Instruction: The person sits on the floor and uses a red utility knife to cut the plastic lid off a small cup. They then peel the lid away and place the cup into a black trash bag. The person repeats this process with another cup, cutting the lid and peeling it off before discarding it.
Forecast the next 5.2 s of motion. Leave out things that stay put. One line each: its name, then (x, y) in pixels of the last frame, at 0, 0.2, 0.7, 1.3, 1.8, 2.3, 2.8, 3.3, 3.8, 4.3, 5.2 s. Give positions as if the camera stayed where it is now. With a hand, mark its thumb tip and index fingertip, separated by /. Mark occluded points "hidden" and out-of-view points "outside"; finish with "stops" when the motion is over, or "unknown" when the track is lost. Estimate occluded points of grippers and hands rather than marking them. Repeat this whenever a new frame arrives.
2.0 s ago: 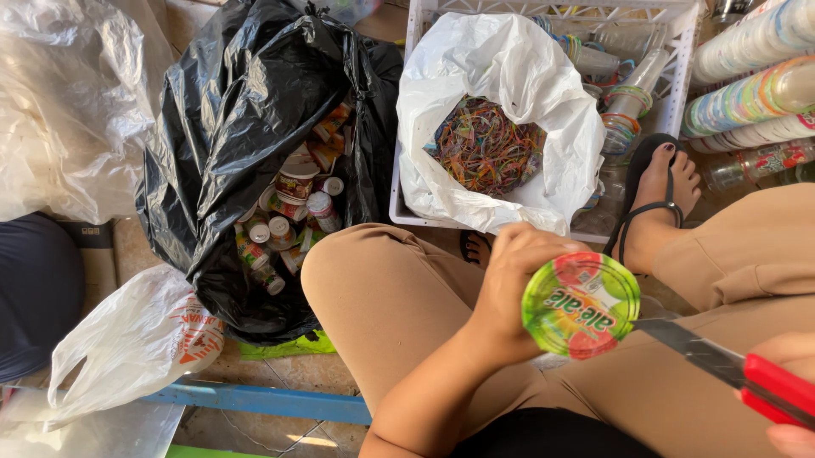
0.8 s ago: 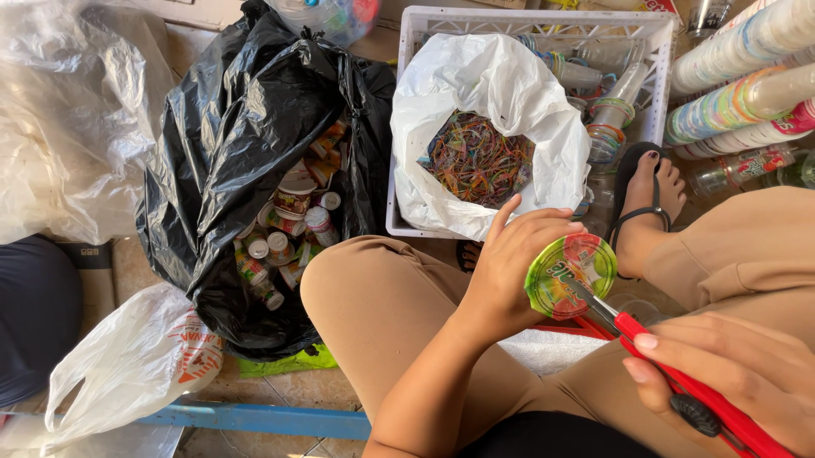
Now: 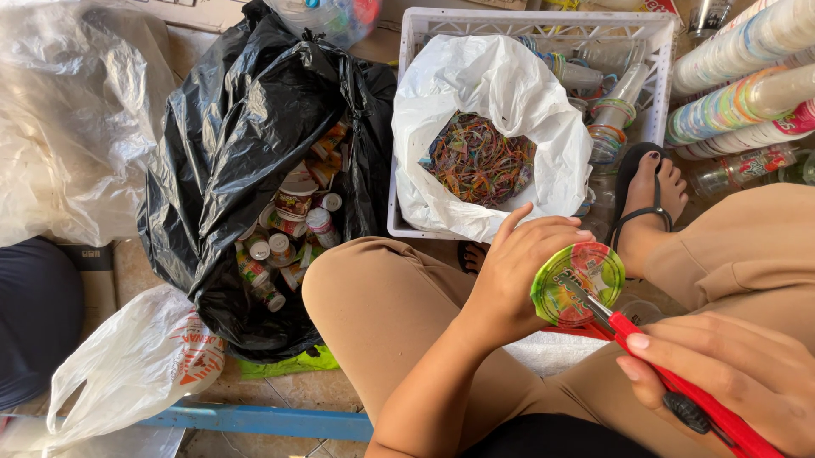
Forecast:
plastic cup with green and red lid: (577, 284) (578, 284) (579, 284) (578, 278) (585, 266) (551, 270) (550, 271) (576, 286) (560, 303) (559, 295) (559, 304)
red utility knife: (675, 375) (675, 376) (675, 377) (672, 372) (677, 364) (676, 373) (679, 376) (701, 372) (690, 376) (675, 388) (661, 398)
left hand: (580, 292)/(585, 237) (582, 296)/(587, 238) (584, 296)/(589, 237) (585, 287)/(587, 227) (588, 275)/(579, 218) (579, 300)/(552, 227) (571, 294)/(553, 227) (597, 317)/(588, 246) (566, 332)/(588, 277) (566, 330)/(585, 269) (566, 341)/(583, 282)
right hand: (629, 368)/(636, 335) (627, 369)/(636, 336) (625, 369)/(634, 338) (649, 385)/(634, 353) (631, 356)/(648, 303) (600, 335)/(614, 307) (603, 336)/(615, 310) (628, 338)/(629, 309) (630, 361)/(628, 320) (623, 390)/(628, 348) (605, 384)/(608, 355)

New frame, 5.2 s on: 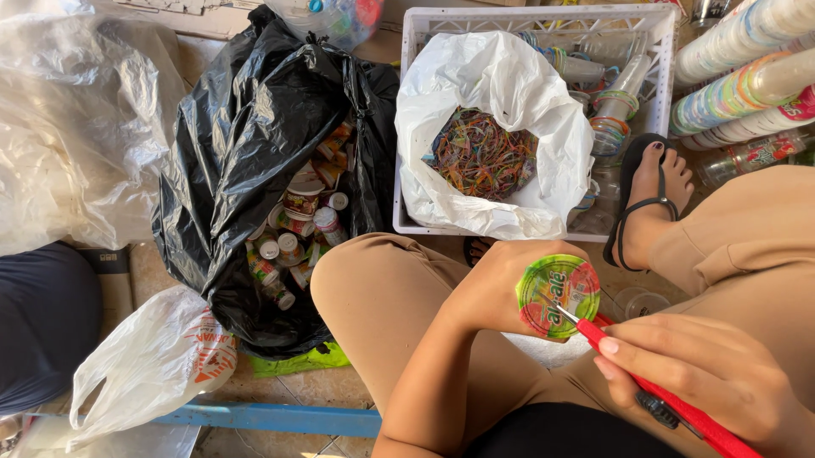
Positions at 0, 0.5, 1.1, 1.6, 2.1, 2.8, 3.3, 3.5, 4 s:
plastic cup with green and red lid: (558, 296) (546, 306) (512, 165) (481, 134) (593, 173) (616, 107) (617, 100) (620, 99) (620, 92)
red utility knife: (660, 388) (641, 396) (761, 234) outside outside (775, 178) (760, 168) (742, 170) (713, 193)
left hand: (565, 333)/(582, 273) (532, 345)/(566, 300) (519, 202)/(507, 155) (504, 149)/(481, 116) (623, 209)/(590, 144) (621, 123)/(610, 66) (625, 125)/(618, 58) (627, 129)/(617, 52) (619, 113)/(619, 45)
right hand: (604, 375)/(606, 345) (594, 372)/(585, 347) (717, 237)/(756, 199) (712, 301)/(738, 287) (805, 298)/(753, 234) (725, 173)/(687, 126) (706, 162)/(666, 124) (692, 172)/(659, 129) (679, 188)/(644, 145)

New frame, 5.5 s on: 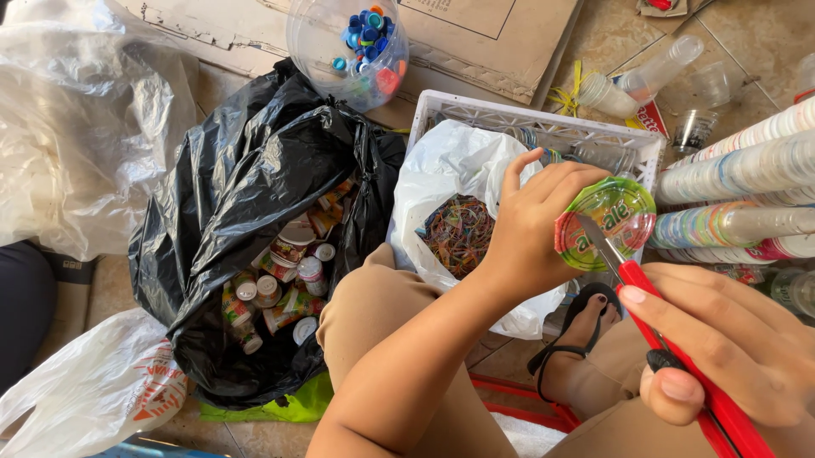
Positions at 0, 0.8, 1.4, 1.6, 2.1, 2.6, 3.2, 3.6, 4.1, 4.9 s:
plastic cup with green and red lid: (604, 223) (608, 233) (607, 233) (607, 234) (600, 217) (603, 221) (599, 218) (597, 215) (603, 228) (605, 242)
red utility knife: (681, 350) (659, 347) (663, 351) (663, 352) (659, 359) (692, 353) (676, 361) (669, 362) (681, 354) (660, 366)
left hand: (607, 238)/(608, 182) (614, 239)/(612, 189) (610, 241)/(615, 191) (609, 242)/(615, 191) (600, 212)/(603, 173) (608, 222)/(607, 177) (611, 219)/(603, 177) (607, 222)/(600, 173) (610, 233)/(612, 187) (622, 235)/(623, 203)
right hand: (660, 333)/(637, 289) (642, 351)/(621, 304) (638, 344)/(618, 298) (644, 341)/(620, 294) (625, 337)/(605, 291) (665, 336)/(652, 293) (653, 343)/(628, 301) (652, 355)/(628, 308) (662, 345)/(647, 299) (641, 369)/(618, 314)

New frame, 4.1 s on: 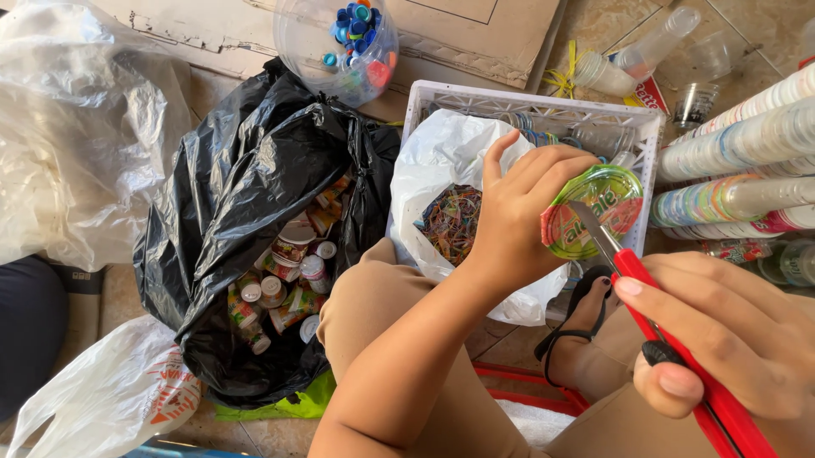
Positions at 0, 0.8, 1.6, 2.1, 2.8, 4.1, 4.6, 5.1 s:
plastic cup with green and red lid: (592, 211) (593, 226) (587, 224) (576, 208) (592, 218) (589, 217) stops
red utility knife: (671, 335) (649, 348) (643, 359) (640, 359) (666, 337) (649, 343) (657, 351) (651, 360)
left hand: (599, 216)/(597, 169) (610, 217)/(608, 185) (608, 217)/(603, 189) (593, 197)/(587, 171) (608, 223)/(601, 176) (604, 217)/(602, 177) (607, 213)/(607, 177) (604, 206)/(601, 173)
right hand: (653, 326)/(635, 281) (630, 352)/(606, 298) (612, 354)/(593, 301) (619, 362)/(594, 307) (645, 336)/(628, 284) (624, 337)/(605, 286) (630, 337)/(606, 295) (629, 355)/(605, 311)

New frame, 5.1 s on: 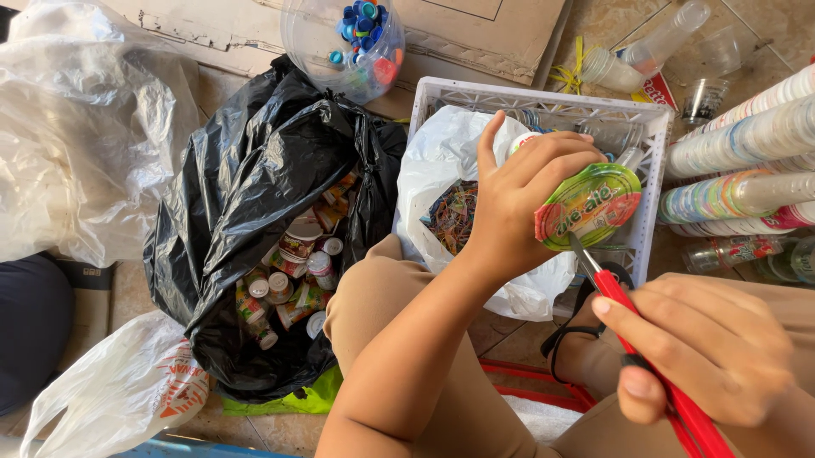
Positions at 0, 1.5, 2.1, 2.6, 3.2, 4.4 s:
red utility knife: (651, 351) (656, 322) (646, 315) (652, 323) (643, 331) (680, 348)
left hand: (604, 198)/(599, 164) (612, 223)/(603, 172) (608, 227)/(597, 168) (597, 192)/(598, 165) (599, 208)/(593, 161) (596, 209)/(587, 153)
right hand: (628, 346)/(605, 302) (634, 323)/(622, 282) (620, 316)/(608, 267) (629, 303)/(609, 261) (611, 310)/(596, 267) (667, 354)/(643, 308)

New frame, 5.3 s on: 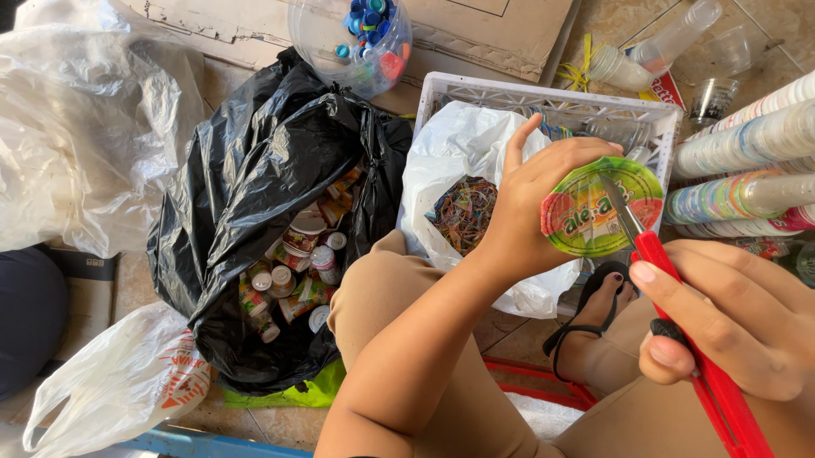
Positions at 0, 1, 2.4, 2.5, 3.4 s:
red utility knife: (684, 318) (679, 324) (685, 329) (685, 329) (688, 336)
left hand: (619, 219)/(617, 165) (616, 230)/(619, 167) (621, 205)/(622, 162) stops

